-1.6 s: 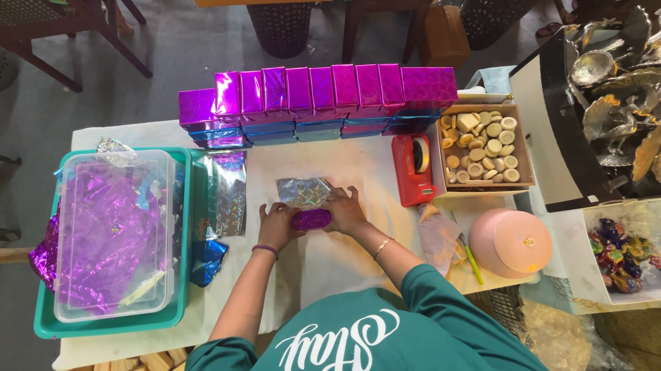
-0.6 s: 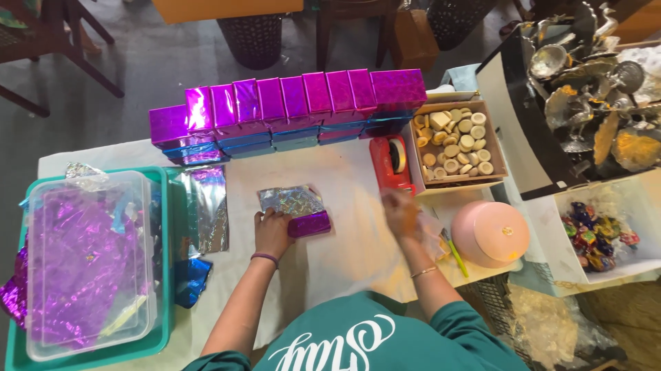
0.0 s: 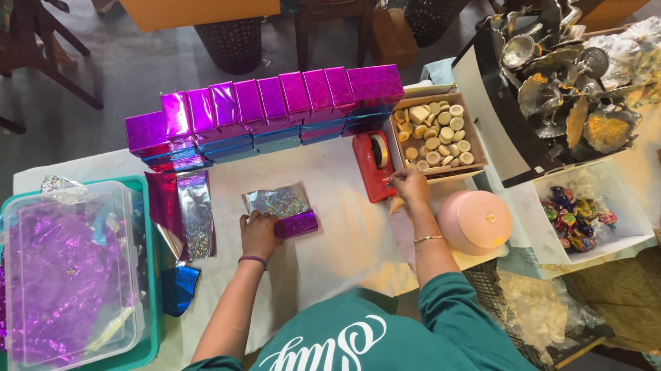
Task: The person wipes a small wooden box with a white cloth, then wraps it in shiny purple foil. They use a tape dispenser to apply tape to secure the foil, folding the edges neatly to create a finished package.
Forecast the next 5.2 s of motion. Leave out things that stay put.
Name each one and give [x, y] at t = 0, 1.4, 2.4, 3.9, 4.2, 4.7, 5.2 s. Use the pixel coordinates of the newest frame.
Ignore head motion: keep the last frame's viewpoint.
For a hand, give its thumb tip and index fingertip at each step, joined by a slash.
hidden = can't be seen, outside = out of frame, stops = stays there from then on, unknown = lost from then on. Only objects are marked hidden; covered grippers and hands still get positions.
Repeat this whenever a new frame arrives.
right hand: [390, 178]/[393, 177] [394, 183]/[405, 176] [399, 190]/[395, 187] [395, 188]/[395, 191] [397, 193]/[394, 194] [338, 221]/[342, 216] [290, 224]/[295, 223]

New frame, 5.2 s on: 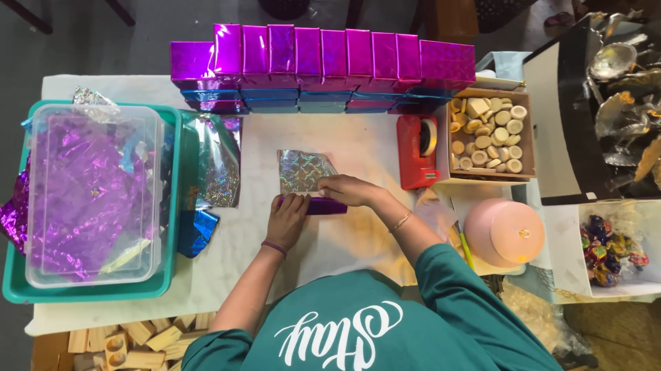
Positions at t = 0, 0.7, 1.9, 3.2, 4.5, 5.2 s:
small wooden box in shiny purple foil: [322, 205] [324, 207] [322, 200] [327, 192] [307, 187] [296, 186]
left hand: [305, 212]/[307, 195] [303, 211]/[308, 197] [306, 213]/[309, 192] [303, 189]/[305, 187] [294, 192]/[296, 189] [272, 184]/[270, 167]
right hand: [321, 192]/[325, 191] [318, 194]/[319, 192] [325, 185]/[321, 177] [346, 205]/[349, 190] [322, 201]/[312, 176] [318, 188]/[311, 179]

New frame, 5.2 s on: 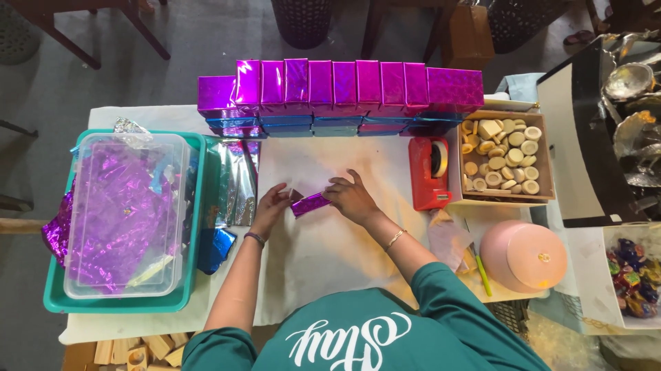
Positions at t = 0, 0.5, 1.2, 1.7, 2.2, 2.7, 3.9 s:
small wooden box in shiny purple foil: [311, 203] [312, 200] [328, 193] [327, 193] [326, 193] [317, 197] [330, 188]
left hand: [288, 201]/[287, 185] [312, 211]/[305, 194] [307, 208]/[313, 196] [307, 208]/[313, 197] [308, 209]/[314, 196] [314, 206]/[312, 189] [312, 202]/[312, 195]
right hand: [331, 204]/[324, 196] [331, 202]/[324, 194] [352, 191]/[346, 174] [346, 184]/[342, 182] [340, 198]/[342, 182] [332, 203]/[321, 196] [440, 178]/[443, 177]

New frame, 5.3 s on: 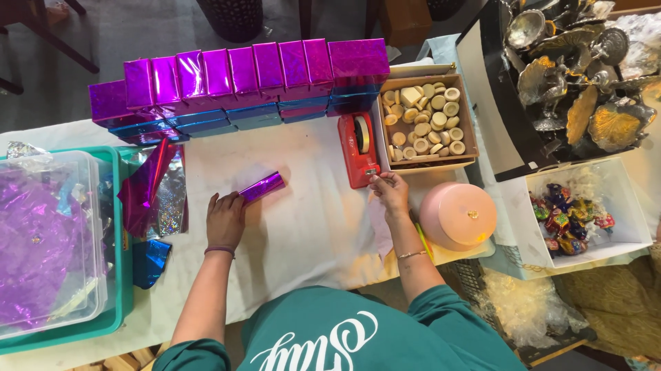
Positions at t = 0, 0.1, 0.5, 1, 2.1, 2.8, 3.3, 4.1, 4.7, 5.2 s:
small wooden box in shiny purple foil: [260, 188] [261, 188] [260, 187] [254, 187] [256, 192] [253, 194] [254, 194] [260, 187] [272, 199] [295, 219]
left hand: [244, 205]/[241, 198] [245, 204]/[242, 197] [244, 206]/[242, 198] [241, 211]/[238, 201] [246, 214]/[244, 201] [245, 214]/[243, 202] [246, 212]/[244, 201] [248, 212]/[244, 200] [268, 215]/[258, 198] [293, 233]/[281, 197]
right hand: [375, 176]/[380, 175] [376, 176]/[378, 175] [376, 177]/[378, 175] [379, 177]/[380, 176] [259, 195]/[264, 177] [256, 193]/[262, 180] [257, 194]/[271, 187] [273, 192]/[291, 193] [300, 233]/[302, 217] [303, 230]/[296, 205]

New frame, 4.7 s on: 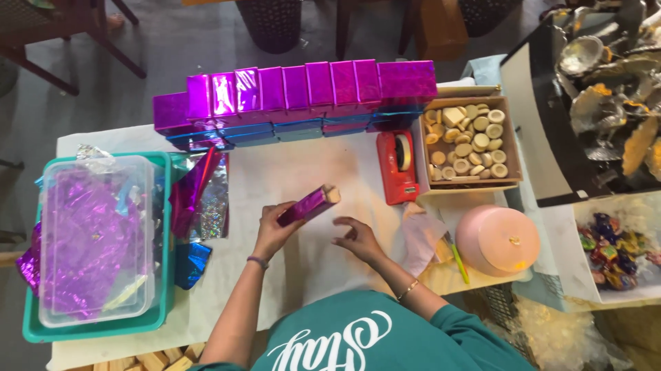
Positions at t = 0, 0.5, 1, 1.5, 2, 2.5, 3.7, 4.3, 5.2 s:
small wooden box in shiny purple foil: [308, 206] [332, 227] [326, 226] [331, 227] [324, 223] [331, 219] stops
left hand: [303, 222]/[295, 204] [329, 241]/[319, 206] [325, 230]/[324, 217] [317, 230]/[324, 219] [315, 222]/[318, 216] [323, 222]/[313, 216] [325, 220]/[325, 219] [324, 217]/[322, 217] [325, 218]/[315, 218]
right hand: [333, 241]/[335, 225] [338, 238]/[332, 213] [330, 231]/[328, 218] [334, 223]/[330, 221] [343, 218]/[330, 214] [335, 229]/[332, 215] [347, 216]/[335, 212] [352, 219]/[336, 212] [347, 227]/[332, 213]

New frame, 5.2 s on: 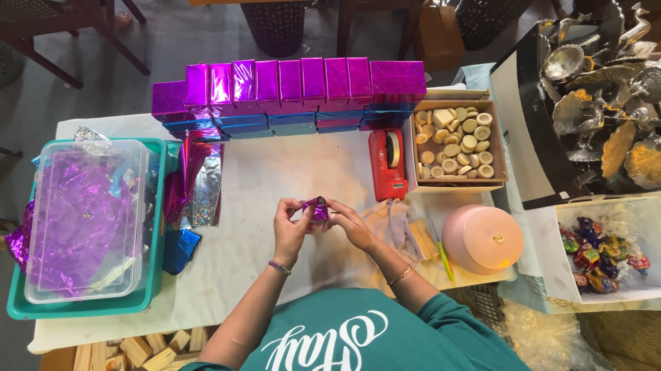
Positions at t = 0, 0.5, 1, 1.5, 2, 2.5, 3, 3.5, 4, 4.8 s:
left hand: [309, 206]/[300, 206] [314, 212]/[317, 206] [306, 205]/[309, 204] [316, 216]/[314, 204] [316, 221]/[317, 216] [314, 223]/[319, 215] [309, 220]/[309, 207] [313, 225]/[314, 216] [318, 220]/[314, 206] [318, 215]/[312, 204]
right hand: [331, 216]/[317, 202] [327, 212]/[320, 205] [316, 207]/[313, 202] [321, 211]/[317, 204] [325, 219]/[315, 205] [324, 215]/[317, 203] [321, 210]/[316, 203] [321, 219]/[318, 204] stops

